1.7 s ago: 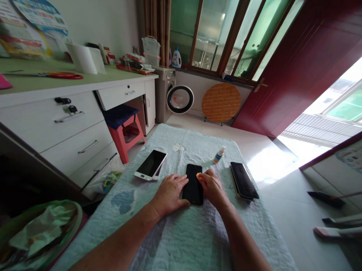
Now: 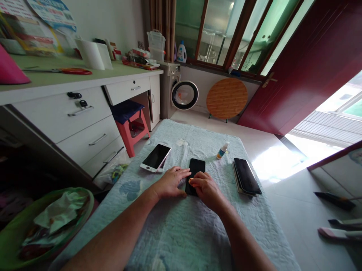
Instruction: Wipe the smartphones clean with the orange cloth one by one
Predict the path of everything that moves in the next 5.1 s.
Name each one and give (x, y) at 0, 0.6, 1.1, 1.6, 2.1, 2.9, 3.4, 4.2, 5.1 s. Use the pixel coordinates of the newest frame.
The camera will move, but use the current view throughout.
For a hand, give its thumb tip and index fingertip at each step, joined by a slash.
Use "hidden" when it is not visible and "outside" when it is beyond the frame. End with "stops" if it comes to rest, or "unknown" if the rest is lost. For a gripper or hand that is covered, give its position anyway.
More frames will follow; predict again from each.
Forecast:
orange cloth: (191, 181) (194, 191) (202, 192) (187, 190) (200, 195) (197, 177) (193, 178) (201, 174) (199, 183)
left hand: (184, 196)/(192, 174) (182, 188)/(192, 174) (183, 191)/(192, 174) (185, 188)/(192, 174) (182, 189)/(192, 175) (181, 189)/(192, 174) (181, 189)/(192, 174) (188, 195)/(192, 174) (190, 197)/(193, 174)
right hand: (196, 185)/(188, 188) (198, 194)/(192, 197) (211, 194)/(200, 197) (192, 192)/(185, 195) (206, 196)/(199, 200) (199, 179)/(194, 182) (196, 180)/(192, 184) (204, 176)/(199, 175) (204, 185)/(198, 185)

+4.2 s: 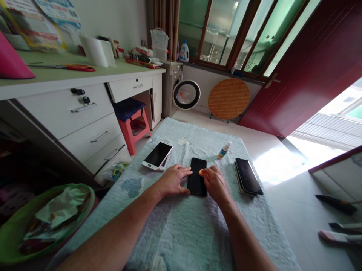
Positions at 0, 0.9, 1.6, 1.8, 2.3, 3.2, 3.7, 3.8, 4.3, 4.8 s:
orange cloth: (202, 173) (200, 182) (198, 173) (194, 175) (188, 180) (203, 175) (204, 191) (202, 191) (197, 183) (194, 177)
left hand: (189, 194)/(194, 173) (191, 196)/(194, 173) (191, 196)/(194, 172) (191, 196)/(192, 167) (190, 195)/(192, 168) (192, 196)/(193, 170) (191, 195)/(193, 172) (190, 195)/(194, 173) (188, 186)/(195, 173) (184, 177)/(194, 172)
right hand: (205, 175)/(200, 174) (205, 184)/(199, 185) (201, 174)/(198, 174) (196, 175)/(193, 177) (192, 180)/(188, 181) (207, 177)/(204, 177) (209, 192)/(204, 195) (209, 192)/(202, 195) (199, 183)/(196, 187) (197, 179)/(194, 183)

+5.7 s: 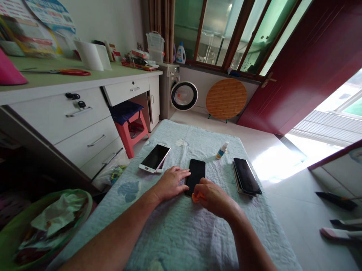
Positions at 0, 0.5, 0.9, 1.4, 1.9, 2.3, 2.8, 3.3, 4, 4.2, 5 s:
orange cloth: (196, 196) (208, 196) (203, 187) (201, 172) (195, 186) (203, 168) (204, 163) (190, 185) (199, 162) (195, 165) (193, 165)
right hand: (200, 198)/(195, 201) (208, 197)/(205, 199) (205, 186)/(201, 187) (204, 172)/(201, 173) (199, 188)/(194, 191) (204, 168)/(200, 168) (204, 162)/(201, 164) (193, 186)/(190, 191) (199, 162)/(196, 165) (196, 166)/(192, 169) (193, 164)/(190, 168)

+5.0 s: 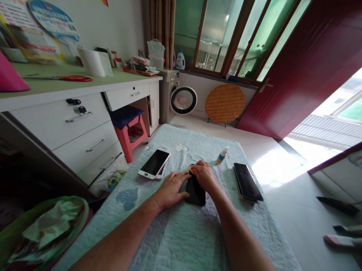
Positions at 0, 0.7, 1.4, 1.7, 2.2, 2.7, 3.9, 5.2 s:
orange cloth: (193, 170) (198, 167) (190, 174) (194, 172) (200, 172) (200, 171) (198, 170) (201, 179)
left hand: (188, 195)/(192, 177) (189, 207)/(193, 179) stops
right hand: (193, 169)/(190, 174) (198, 167)/(196, 169) (192, 175)/(187, 178) (194, 174)/(192, 178) (200, 173)/(200, 175) (200, 171)/(198, 172) (198, 172)/(199, 176) (200, 178)/(200, 185)

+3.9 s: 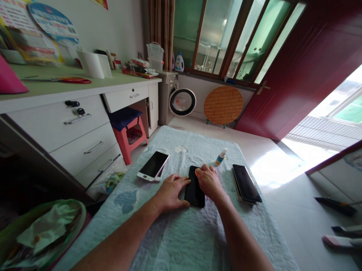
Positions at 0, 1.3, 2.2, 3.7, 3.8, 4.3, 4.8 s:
black smartphone: (196, 186) (196, 186) (196, 186) (189, 178) (188, 178) (190, 178) (191, 178)
orange cloth: (197, 172) (200, 181) (213, 199) (204, 190) stops
left hand: (189, 208)/(191, 181) (190, 209)/(192, 181) (187, 207)/(191, 181) (191, 200)/(194, 182) (190, 199)/(194, 181) (191, 198)/(196, 181) (192, 194)/(196, 178)
right hand: (197, 173)/(198, 178) (199, 180)/(199, 187) (209, 196)/(206, 195) (200, 185)/(199, 181) (201, 185)/(199, 181) (205, 183)/(202, 180) (207, 184)/(204, 181)

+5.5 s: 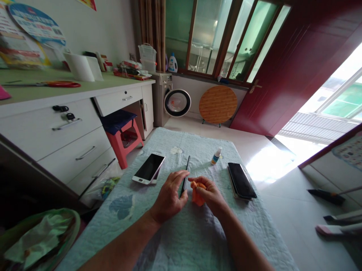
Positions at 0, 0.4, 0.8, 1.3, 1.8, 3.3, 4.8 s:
orange cloth: (198, 193) (195, 194) (195, 194) (195, 193) (198, 192) (197, 194) (191, 182)
left hand: (184, 190)/(190, 174) (177, 184)/(185, 170) (175, 183)/(185, 172) (173, 182)/(181, 171) (176, 183)/(183, 173) (181, 190)/(186, 176) (185, 200)/(186, 182)

